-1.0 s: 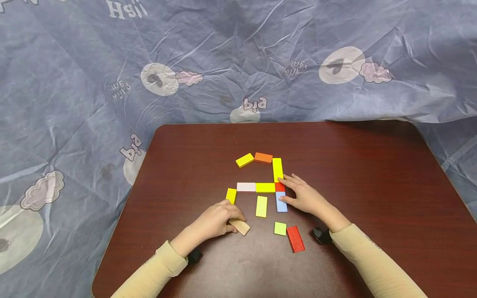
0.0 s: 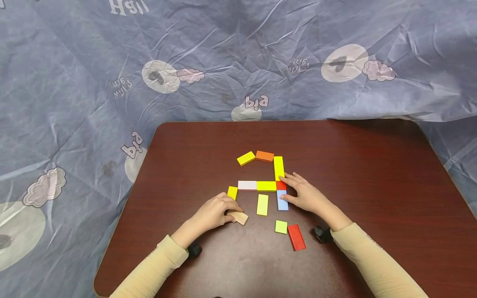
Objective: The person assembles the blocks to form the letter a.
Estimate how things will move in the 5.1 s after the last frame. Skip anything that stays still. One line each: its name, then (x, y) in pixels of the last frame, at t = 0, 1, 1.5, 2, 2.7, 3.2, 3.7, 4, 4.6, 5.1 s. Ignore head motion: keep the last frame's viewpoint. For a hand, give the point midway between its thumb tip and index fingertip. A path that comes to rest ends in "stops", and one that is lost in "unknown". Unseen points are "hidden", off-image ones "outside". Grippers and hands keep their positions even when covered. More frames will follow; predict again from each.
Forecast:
pale lime rectangular block: (262, 204) (262, 204) (262, 204) (263, 205) (263, 209) (259, 222) (257, 226) stops
left hand: (244, 217) (246, 216) (255, 206) (269, 202) (269, 213) (266, 226) (264, 230) (263, 230) (263, 230) (246, 202)

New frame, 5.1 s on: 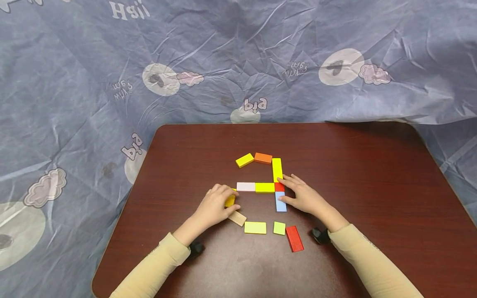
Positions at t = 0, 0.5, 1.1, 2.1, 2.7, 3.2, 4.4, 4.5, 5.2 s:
lime green square block: (279, 228) (279, 228) (279, 228) (279, 228) (279, 227) (276, 223) (274, 217) stops

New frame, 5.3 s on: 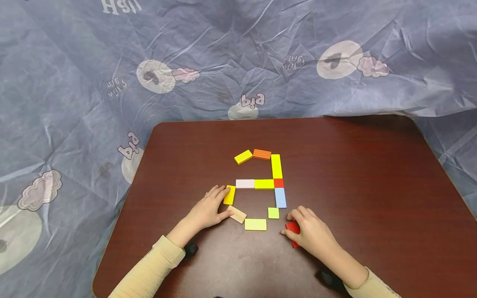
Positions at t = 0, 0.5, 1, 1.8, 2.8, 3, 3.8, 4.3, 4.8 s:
red rectangular block: (294, 234) (294, 232) (290, 221) (289, 218) (287, 218) (287, 218) (283, 216) stops
right hand: (291, 228) (297, 232) (293, 223) (292, 221) (291, 220) (291, 220) (282, 215) (276, 215) (277, 215)

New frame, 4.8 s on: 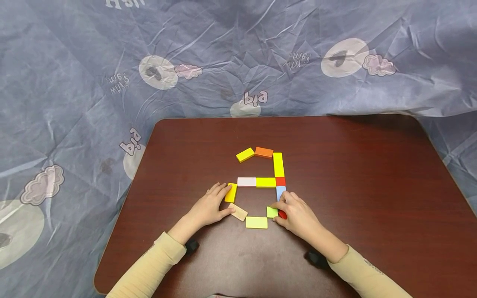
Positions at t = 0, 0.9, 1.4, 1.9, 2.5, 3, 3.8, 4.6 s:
right hand: (279, 214) (280, 213) (294, 222) (295, 222) (295, 211) (291, 191) (288, 188) unknown

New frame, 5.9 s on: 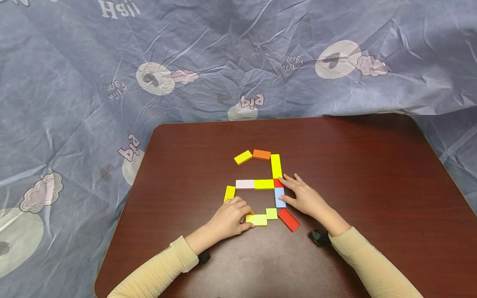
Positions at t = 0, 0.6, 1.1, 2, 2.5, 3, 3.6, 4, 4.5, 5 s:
left hand: (259, 221) (259, 220) (263, 213) (275, 218) (276, 217) (277, 216) (277, 215) (277, 215) (275, 219) (271, 219)

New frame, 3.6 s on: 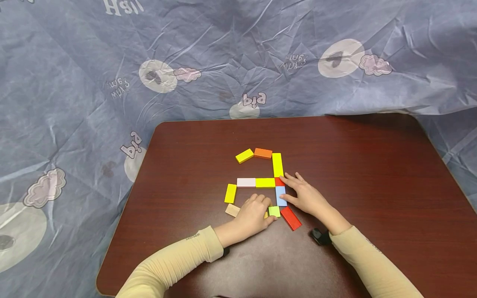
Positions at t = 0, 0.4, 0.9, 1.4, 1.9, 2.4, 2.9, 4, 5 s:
left hand: (278, 213) (278, 214) (276, 218) (272, 218) (265, 220) (267, 219) (258, 210) (243, 214) (245, 213)

